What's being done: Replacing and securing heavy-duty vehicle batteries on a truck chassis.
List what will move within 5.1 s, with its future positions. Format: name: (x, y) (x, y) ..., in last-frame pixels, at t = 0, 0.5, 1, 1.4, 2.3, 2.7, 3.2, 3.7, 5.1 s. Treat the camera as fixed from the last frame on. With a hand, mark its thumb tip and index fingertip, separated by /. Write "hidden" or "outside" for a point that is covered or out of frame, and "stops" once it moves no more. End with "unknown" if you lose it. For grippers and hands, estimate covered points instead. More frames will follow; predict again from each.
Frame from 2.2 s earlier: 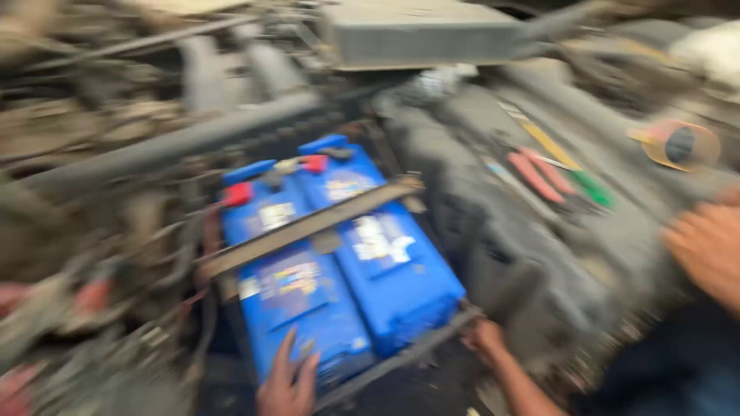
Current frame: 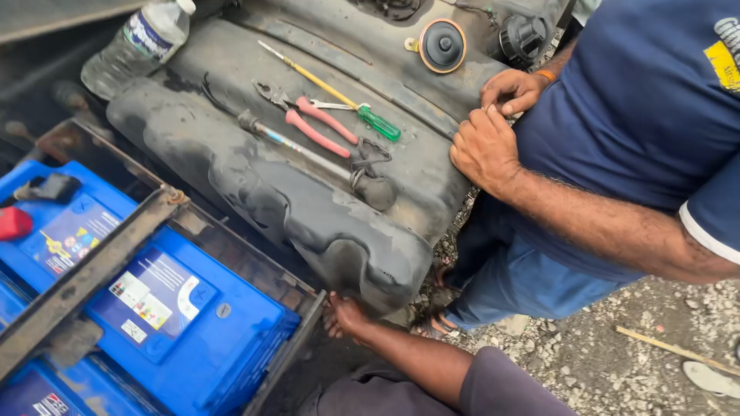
right hand: (338, 301)/(334, 320) (363, 318)/(361, 333) (360, 332)/(357, 348) (352, 316)/(350, 331) outside outside outside/(235, 415) outside outside

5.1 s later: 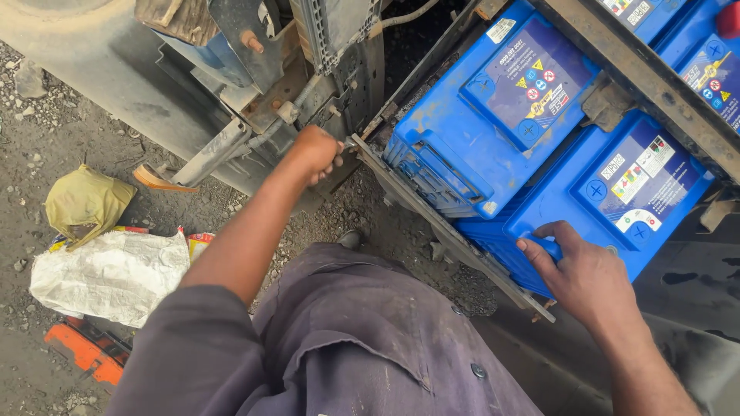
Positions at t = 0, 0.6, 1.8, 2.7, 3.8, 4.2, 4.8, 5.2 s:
small silver open-end wrench: (340, 150) (342, 149) (347, 146) (352, 148) (353, 178) (367, 177) (347, 136) (361, 143)
left hand: (338, 140)/(339, 150) (348, 139)/(353, 149) (348, 157)/(338, 148) (360, 142)/(358, 149) (353, 185)/(342, 180) (364, 190)/(362, 193) (348, 129)/(351, 132) (364, 135)/(365, 136)
right hand: (521, 248)/(543, 237) (518, 240)/(539, 232) (525, 249)/(545, 237) (534, 251)/(553, 240) (536, 254)/(555, 243) (539, 249)/(559, 239) (542, 247)/(561, 237) (543, 242)/(562, 234)

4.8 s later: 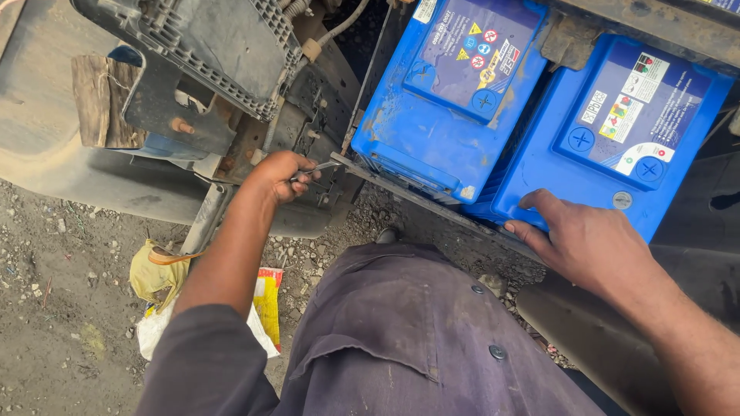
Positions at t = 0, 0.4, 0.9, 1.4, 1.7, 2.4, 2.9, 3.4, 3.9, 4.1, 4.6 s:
small silver open-end wrench: (312, 171) (327, 173) (347, 179) (335, 183) (338, 197) (325, 188) (315, 180) (351, 183) (338, 206) (329, 202) (324, 176)
left hand: (310, 165)/(315, 165) (326, 164)/(328, 164) (355, 194)/(352, 198) (340, 184)/(333, 184) (350, 207)/(345, 217) (327, 187)/(333, 188) (311, 171)/(317, 172) (369, 200)/(376, 203) (344, 217)/(336, 219) (333, 211)/(332, 217) (322, 174)/(322, 178)

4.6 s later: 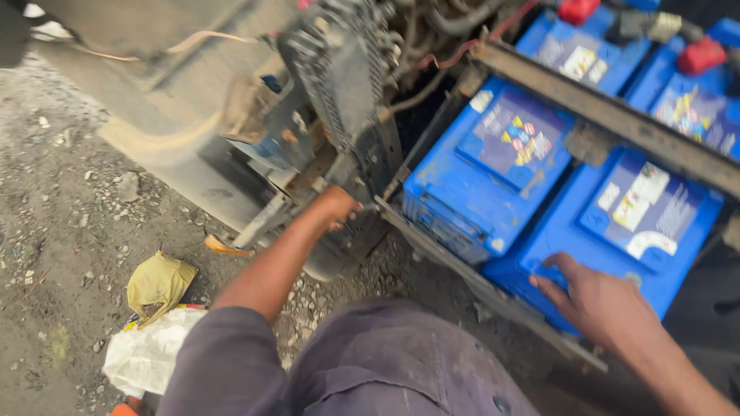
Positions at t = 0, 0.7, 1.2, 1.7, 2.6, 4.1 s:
small silver open-end wrench: (362, 208) hidden hidden hidden (365, 222) (366, 238)
left hand: (361, 205)/(359, 209) (376, 162)/(378, 170) (381, 196)/(380, 210) (408, 256)/(402, 249) (370, 239)/(364, 244) (368, 218)/(375, 223)
right hand: (537, 285)/(551, 268) (546, 278)/(564, 268) (514, 301)/(534, 283) (519, 292)/(532, 277) (518, 273)/(532, 259) (519, 283)/(534, 269)

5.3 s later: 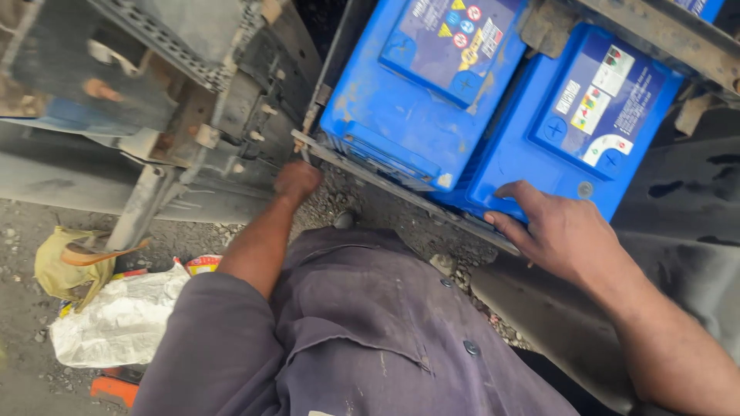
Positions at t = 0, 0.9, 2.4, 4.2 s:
small silver open-end wrench: (305, 155) (306, 206) (473, 50) hidden
pliers with pink-red handles: hidden hidden outside (454, 310)
left hand: (314, 173)/(308, 175) (317, 203)/(315, 206) (434, 65)/(436, 57) (454, 127)/(455, 102)
right hand: (491, 220)/(502, 199) (481, 212)/(495, 187) outside (445, 246)/(429, 211)

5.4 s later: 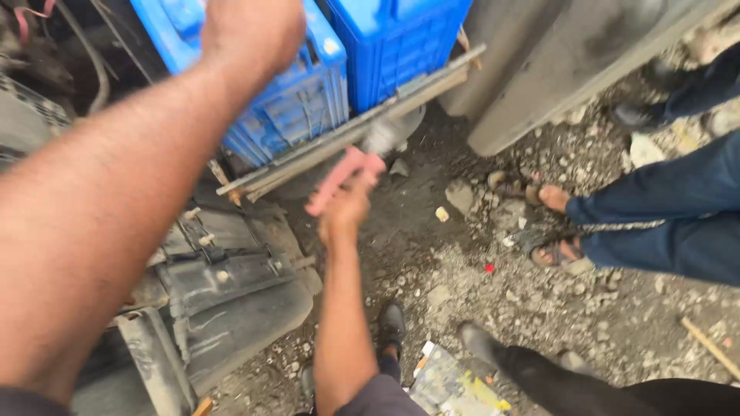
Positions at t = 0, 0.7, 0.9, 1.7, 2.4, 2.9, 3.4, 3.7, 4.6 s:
small silver open-end wrench: hidden outside (306, 5) outside (172, 192) (218, 198) (226, 192) (244, 194) (240, 217)
pliers with pink-red handles: (356, 169) (440, 212) (620, 20) outside hidden hidden hidden hidden hidden
left hand: (287, 12)/(281, 9) (274, 16)/(276, 25) (273, 37)/(272, 46) outside (195, 195)/(187, 200) (214, 198)/(228, 197) (216, 186)/(222, 187) (274, 186)/(278, 186) (257, 215)/(249, 229)
right hand: (369, 163)/(348, 161) (428, 233)/(424, 222) (592, 58)/(622, 65) outside outside outside outside outside outside

